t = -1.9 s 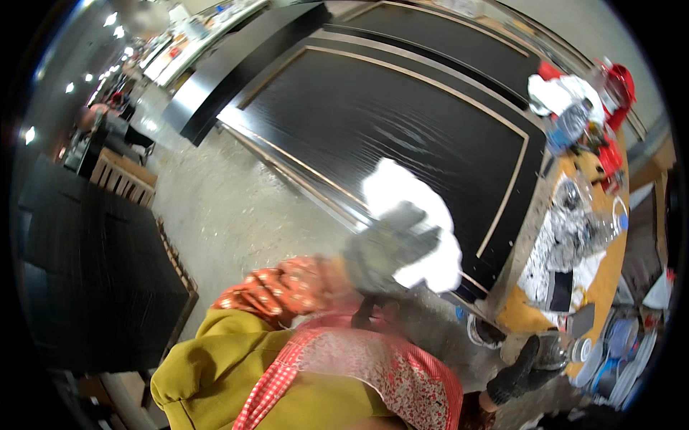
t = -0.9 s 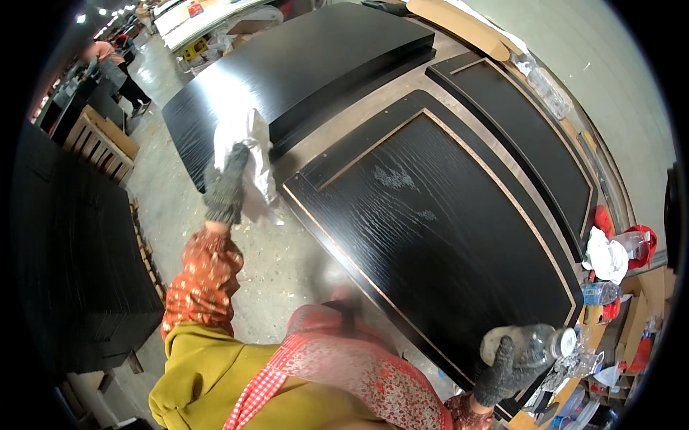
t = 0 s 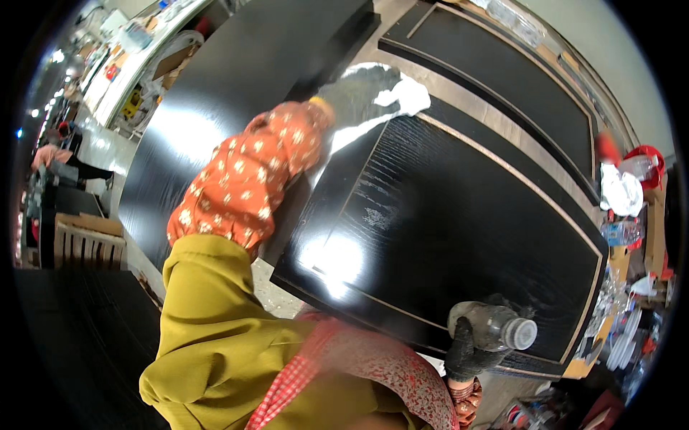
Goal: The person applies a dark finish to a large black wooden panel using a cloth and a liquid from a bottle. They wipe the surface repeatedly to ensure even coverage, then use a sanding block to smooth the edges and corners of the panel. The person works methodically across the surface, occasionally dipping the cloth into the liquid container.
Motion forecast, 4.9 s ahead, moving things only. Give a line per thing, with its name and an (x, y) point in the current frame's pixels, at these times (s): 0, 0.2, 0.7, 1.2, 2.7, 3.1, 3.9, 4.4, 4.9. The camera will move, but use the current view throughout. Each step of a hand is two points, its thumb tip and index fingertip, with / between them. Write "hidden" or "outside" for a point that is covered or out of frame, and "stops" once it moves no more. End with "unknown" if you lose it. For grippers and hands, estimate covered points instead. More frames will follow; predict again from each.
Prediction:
white wiping cloth: (382, 99) (390, 94) (280, 259) (354, 137) (554, 194) (419, 110) (584, 241) (468, 138) (560, 215)
smudged clear bottle with white cap: (491, 327) (492, 324) (492, 312) (477, 324) (554, 377) (558, 379) stops
left hand: (395, 110)/(396, 78) (401, 107)/(399, 77) (286, 297)/(298, 269) (362, 140)/(368, 109) (562, 221)/(565, 194) (447, 114)/(427, 91) (588, 252)/(598, 235) (484, 143)/(480, 114) (570, 227)/(578, 203)
right hand: (456, 324)/(508, 306) (462, 319)/(515, 309) (463, 310)/(523, 291) (440, 321)/(494, 300) (550, 360)/(572, 356) (548, 371)/(569, 377) (546, 367)/(570, 370) (546, 368)/(571, 370) (552, 365)/(569, 370)

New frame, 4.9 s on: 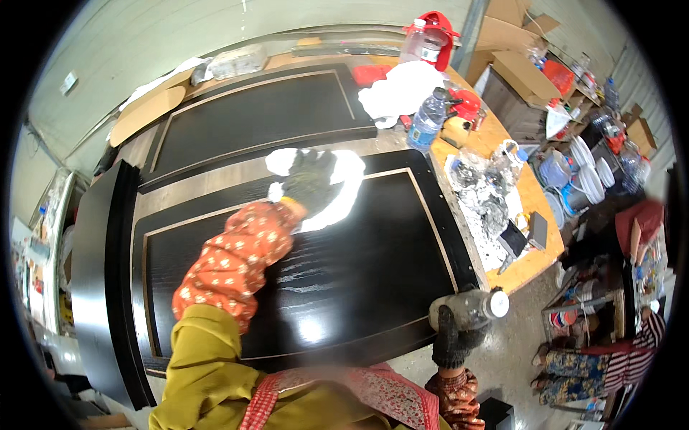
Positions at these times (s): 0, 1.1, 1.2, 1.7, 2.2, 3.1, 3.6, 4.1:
white wiping cloth: (321, 185) (457, 272) (458, 272) (410, 175) (465, 288) (477, 291) (371, 124) (409, 170)
smudged clear bottle with white cap: (468, 311) (514, 282) (513, 276) (525, 323) (522, 345) (518, 356) (515, 346) (517, 331)
left hand: (341, 183)/(333, 157) (463, 308)/(473, 285) (464, 316)/(477, 295) (427, 183)/(426, 164) (462, 325)/(472, 318) (489, 301)/(486, 289) (385, 122)/(371, 108) (430, 180)/(422, 160)
right hand: (441, 311)/(480, 294) (501, 282)/(531, 267) (499, 279)/(531, 260) (518, 310)/(545, 306) (512, 332)/(540, 332) (509, 345)/(542, 344) (506, 338)/(537, 331) (505, 327)/(534, 316)

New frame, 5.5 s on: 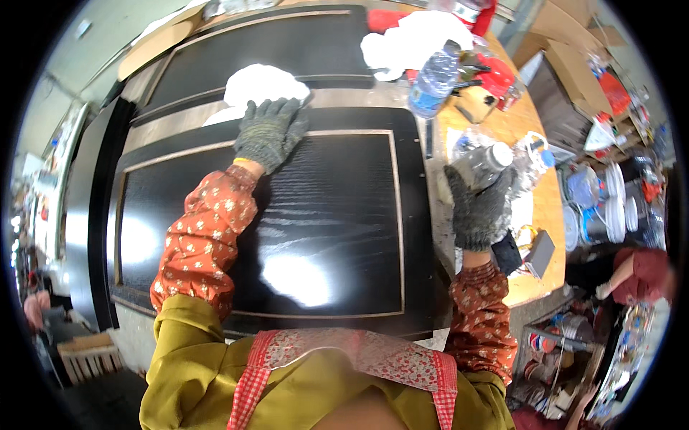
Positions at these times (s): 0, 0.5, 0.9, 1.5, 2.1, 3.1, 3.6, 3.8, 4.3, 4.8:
smudged clear bottle with white cap: (475, 171) (464, 155) (487, 139) (470, 103) stops
dark utility knife: hidden hidden (469, 110) (511, 131) (535, 146) (579, 176) (536, 285) (497, 337) (452, 337) (445, 339)
left hand: (303, 125)/(295, 99) (298, 130)/(286, 100) (297, 133)/(286, 102) (294, 137)/(282, 106) (287, 136)/(278, 106) (284, 135)/(275, 104) (426, 162)/(446, 142) (419, 187)/(439, 163) (352, 325)/(372, 292) (358, 334)/(340, 297)
right hand: (447, 172)/(490, 156) (433, 168)/(468, 150) (457, 142)/(500, 124) (468, 96)/(491, 88) (546, 135)/(559, 134) (597, 182)/(595, 178) (533, 310)/(535, 297) (494, 351)/(495, 332) (457, 359)/(446, 349) (449, 368)/(446, 360)

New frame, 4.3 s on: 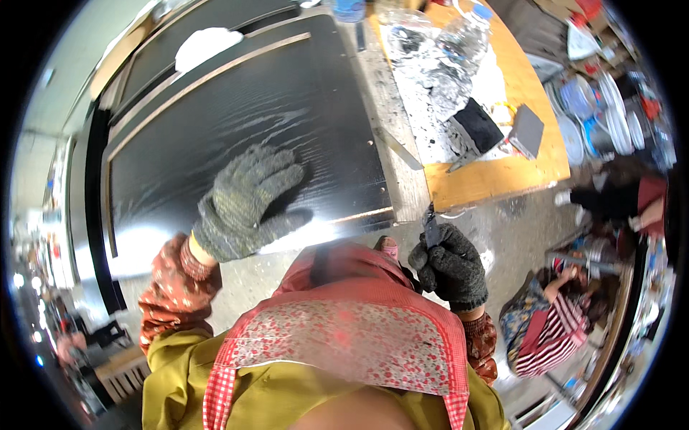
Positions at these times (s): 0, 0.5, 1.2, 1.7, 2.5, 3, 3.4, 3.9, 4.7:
dark utility knife: (432, 229) (426, 235) (367, 255) (360, 247) (362, 248) (366, 247) (367, 248) (371, 255) (410, 242)
left hand: (294, 216)/(300, 169) (315, 236)/(278, 189) (318, 244)/(292, 197) (316, 245)/(291, 198) (316, 245)/(292, 199) stops
right hand: (440, 252)/(424, 243) (437, 270)/(432, 261) (371, 289)/(367, 275) (367, 282)/(356, 262) (368, 279)/(359, 255) (373, 268)/(372, 246) (366, 271)/(366, 251) (369, 276)/(363, 249) (399, 263)/(407, 243)

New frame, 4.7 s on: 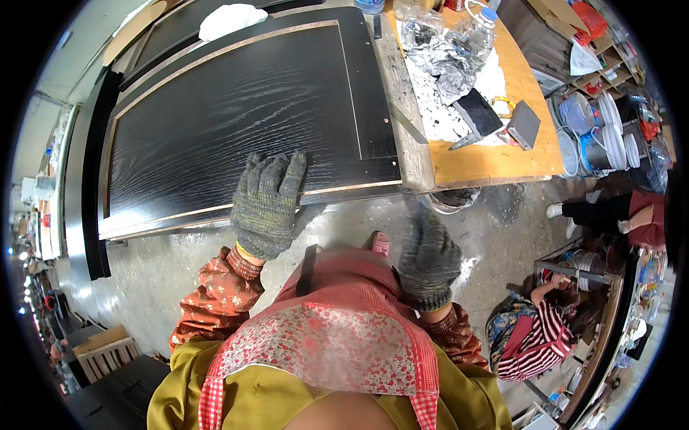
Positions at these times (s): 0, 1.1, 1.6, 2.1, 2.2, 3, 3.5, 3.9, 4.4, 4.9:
dark utility knife: (413, 209) (411, 162) (403, 154) (399, 156) (407, 148) (400, 150) (419, 156) (410, 136) (390, 120) (348, 160)
left hand: (318, 206)/(302, 154) (318, 205)/(296, 155) (318, 205)/(290, 153) (315, 206)/(285, 154) (315, 206)/(284, 154) (317, 204)/(287, 149) (319, 204)/(289, 148) (237, 208)/(212, 166) (192, 185)/(189, 173) (191, 183)/(189, 172)
right hand: (402, 225)/(412, 204) (423, 182)/(420, 166) (428, 174)/(415, 152) (421, 166)/(411, 153) (426, 164)/(414, 149) (426, 154)/(397, 141) (430, 168)/(426, 154) (424, 151)/(420, 138) (397, 129)/(401, 112) (368, 167)/(367, 149)

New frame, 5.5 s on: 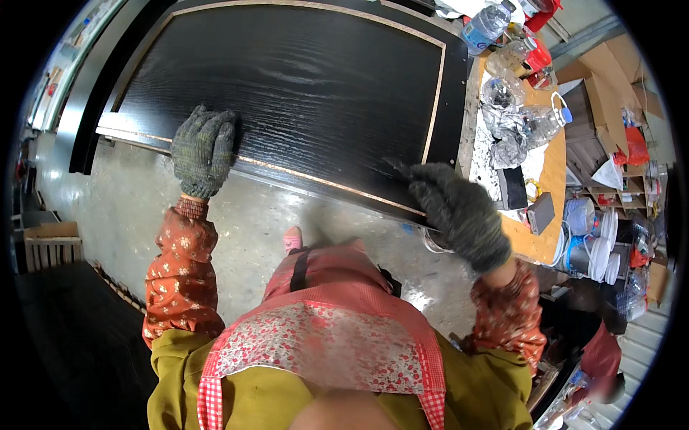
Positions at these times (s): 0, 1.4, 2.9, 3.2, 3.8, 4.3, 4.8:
dark utility knife: (404, 170) (380, 184) (414, 205) (418, 238) (429, 215) (385, 188) (235, 165)
left hand: (225, 129)/(230, 115) (228, 134)/(236, 118) (232, 139)/(237, 121) (230, 138)/(237, 121) (240, 140)/(240, 119) (153, 126)/(150, 104) (158, 146)/(151, 104)
right hand: (418, 191)/(420, 175) (373, 206)/(390, 194) (400, 224)/(421, 202) (398, 261)/(418, 240) (420, 237)/(432, 217) (372, 197)/(391, 177) (226, 186)/(243, 168)

